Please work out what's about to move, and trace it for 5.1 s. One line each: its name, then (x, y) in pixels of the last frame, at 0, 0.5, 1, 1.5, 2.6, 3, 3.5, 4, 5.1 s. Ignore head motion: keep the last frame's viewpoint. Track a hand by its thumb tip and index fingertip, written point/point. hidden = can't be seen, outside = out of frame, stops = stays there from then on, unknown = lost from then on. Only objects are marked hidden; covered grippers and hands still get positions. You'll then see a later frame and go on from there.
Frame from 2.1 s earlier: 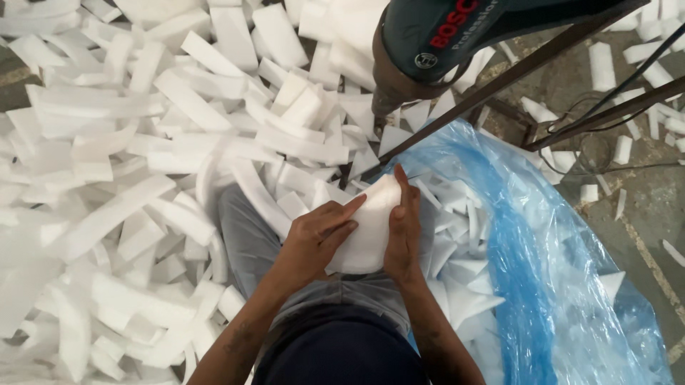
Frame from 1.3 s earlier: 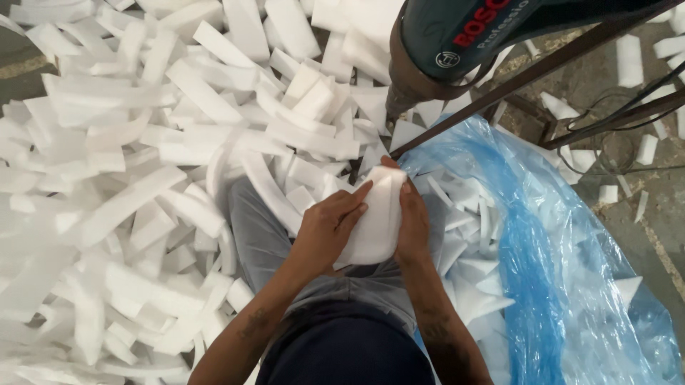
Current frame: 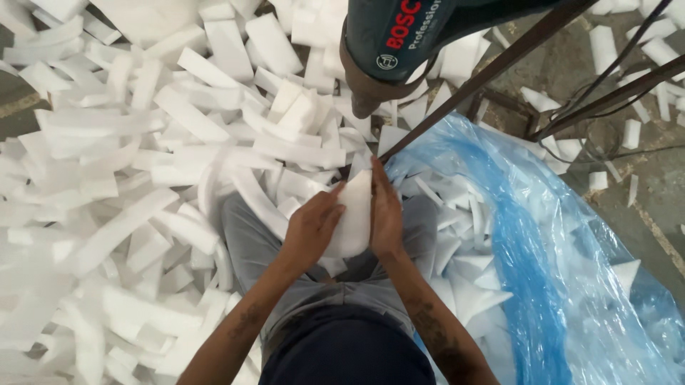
folded white foam corner piece: (352, 216) (352, 226) (367, 231) (367, 228) (360, 176) (352, 215) (559, 180) hidden hidden
long white foam strip: (257, 201) (257, 201) (257, 201) (257, 201) (257, 201) (257, 201) (263, 210) (271, 216) (343, 262)
left hand: (340, 211)/(342, 185) (324, 232)/(339, 220) (352, 240)/(356, 203) (354, 238)/(356, 202) (349, 182)/(353, 149) (345, 206)/(334, 174) (267, 189)/(233, 179) (262, 187)/(249, 183) (342, 199)/(360, 198)
right hand: (378, 185)/(373, 161) (385, 207)/(373, 191) (379, 224)/(379, 190) (389, 217)/(381, 195) (380, 169)/(380, 136) (371, 203)/(371, 176) (536, 216)/(519, 203) (451, 194)/(448, 181) (366, 228)/(379, 197)

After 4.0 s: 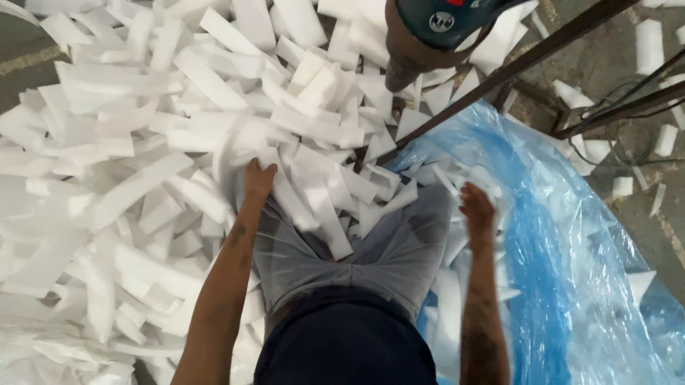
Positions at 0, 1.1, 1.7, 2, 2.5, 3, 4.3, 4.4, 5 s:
long white foam strip: (284, 190) (356, 242) (338, 243) (338, 245) (356, 189) (355, 158) (283, 232) (281, 232) (302, 227)
white foam triangle: hidden (377, 207) (375, 215) (376, 213) (387, 155) (384, 141) (306, 249) (305, 251) (324, 249)
left hand: (276, 161)/(263, 156) (359, 179)/(376, 180) (354, 178)/(367, 162) (355, 180)/(368, 160) (333, 104)/(393, 106) (339, 86)/(378, 69) (280, 187)/(300, 193) (279, 187)/(299, 191) (299, 179)/(313, 175)
right hand: (469, 185)/(468, 172) (380, 211)/(396, 180) (381, 217)/(392, 181) (377, 223)/(389, 186) (392, 159)/(406, 125) (385, 148)/(406, 108) (455, 195)/(461, 179) (455, 198)/(474, 182) (443, 194)/(453, 177)

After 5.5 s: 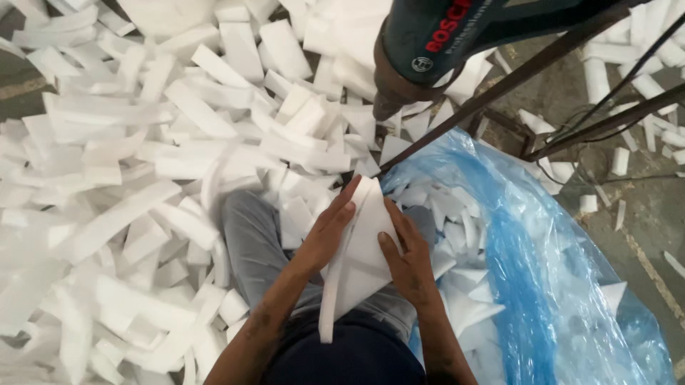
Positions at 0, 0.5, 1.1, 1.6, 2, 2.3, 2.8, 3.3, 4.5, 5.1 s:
long white foam strip: (338, 259) (337, 270) (349, 234) (348, 190) (336, 254) (328, 259) (352, 208) (378, 239) (380, 224) (373, 171)
white foam triangle: (353, 293) (354, 294) (367, 273) (365, 226) (352, 268) (345, 281) (379, 195) (398, 206) hidden hidden
white foam triangle: (371, 235) (372, 236) (377, 209) (376, 171) (366, 211) (354, 222) (332, 185) (352, 215) (364, 209) (357, 151)
left hand: (352, 203)/(358, 177) (360, 210)/(367, 178) (329, 168)/(367, 155) (320, 116)/(372, 107) (348, 207)/(352, 165) (347, 208)/(340, 176) (318, 200)/(306, 191) (346, 226)/(342, 199) (357, 213)/(360, 182) (351, 151)/(350, 118)
right hand: (380, 234)/(387, 200) (383, 239)/(392, 205) (377, 206)/(388, 169) (382, 158)/(394, 122) (365, 225)/(378, 185) (363, 219)/(370, 182) (392, 216)/(393, 201) (416, 209)/(430, 178) (395, 178)/(372, 164) (385, 117)/(369, 97)

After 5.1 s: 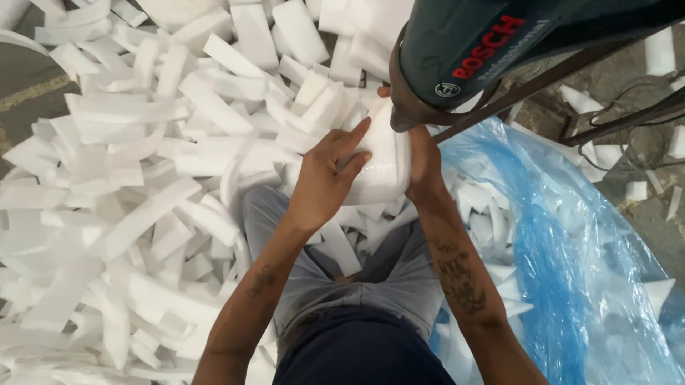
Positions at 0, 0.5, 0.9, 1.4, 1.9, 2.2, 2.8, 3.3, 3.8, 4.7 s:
long white foam strip: (391, 176) (397, 236) (384, 228) (392, 252) (396, 252) (392, 246) (392, 195) (392, 184) (367, 223) hidden
white foam triangle: (374, 155) (390, 224) (382, 230) (373, 238) (389, 241) (387, 235) (375, 184) (382, 177) (363, 212) hidden
left hand: (367, 157)/(366, 120) (383, 238)/(392, 206) (358, 246)/(361, 196) (362, 246)/(363, 213) (380, 253)/(391, 220) (378, 244)/(386, 212) (366, 185)/(368, 151) (375, 185)/(381, 154) (358, 216)/(324, 177) (248, 191)/(235, 182)
right hand: (404, 117)/(387, 94) (431, 204)/(419, 175) (413, 206)/(378, 205) (407, 229)/(411, 190) (419, 227)/(427, 191) (417, 218)/(414, 186) (412, 145)/(387, 128) (414, 153)/(402, 127) (403, 210)/(395, 189) (477, 238)/(477, 231)

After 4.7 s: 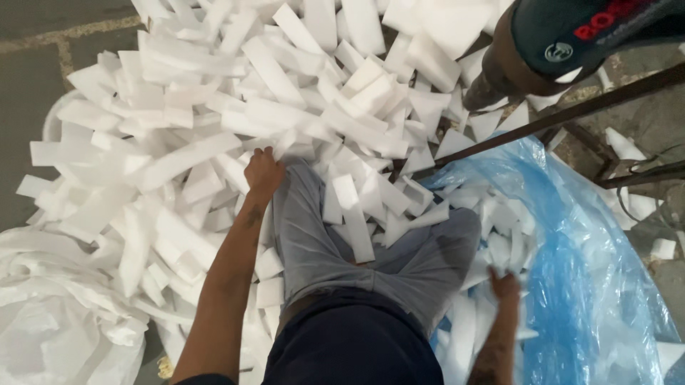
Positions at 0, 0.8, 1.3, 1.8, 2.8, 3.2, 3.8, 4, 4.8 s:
curved white foam strip: (268, 148) (339, 198) (376, 236) (375, 244) (407, 204) (425, 170) (396, 225) (376, 226) (330, 222)
white foam triangle: hidden (507, 244) (405, 208) (411, 224) (434, 185) (447, 150) (411, 215) (402, 202) (347, 245)
left hand: (282, 160)/(271, 149) (340, 178)/(350, 165) (378, 184)/(397, 190) (388, 193)/(402, 175) (382, 138)/(428, 134) (390, 95)/(442, 91) (402, 232)/(397, 170) (378, 185)/(379, 163) (330, 186)/(347, 197)
right hand: (493, 257)/(493, 251) (519, 255)/(521, 253) (396, 241)/(405, 222) (415, 238)/(432, 203) (428, 194)/(451, 156) (443, 155)/(465, 116) (398, 236)/(425, 191) (407, 220)/(429, 184) (485, 214)/(503, 199)

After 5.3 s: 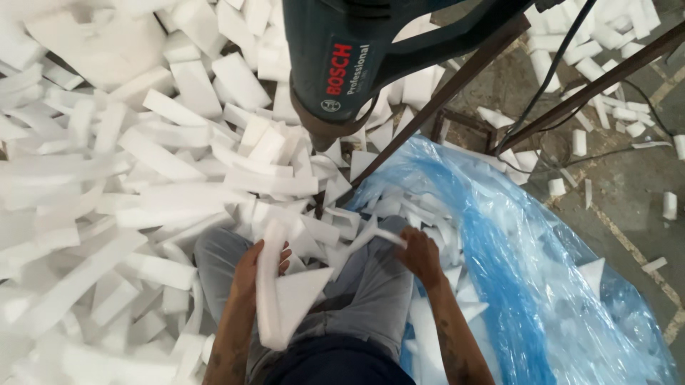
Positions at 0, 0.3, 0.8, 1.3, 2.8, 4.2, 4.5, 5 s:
curved white foam strip: (270, 284) (275, 287) (300, 284) (310, 294) (305, 296) (360, 261) (352, 259) (349, 253)
white foam triangle: (300, 295) (306, 300) (322, 296) (331, 320) (321, 301) (364, 231) hidden hidden
white foam triangle: (387, 236) (385, 252) (346, 245) (338, 257) (327, 244) (336, 253) (339, 249) (333, 247)
left hand: (261, 242)/(284, 244) (267, 243)/(287, 239) (300, 233)/(304, 209) (314, 239)/(318, 208) (307, 245)/(306, 204) (327, 261)/(330, 234) (332, 263)/(337, 231) (323, 247)/(325, 222)
right hand: (399, 241)/(403, 233) (387, 251)/(392, 234) (351, 247)/(356, 211) (344, 255)/(350, 216) (330, 247)/(335, 212) (367, 229)/(382, 195) (362, 228)/(368, 198) (360, 211)/(342, 199)

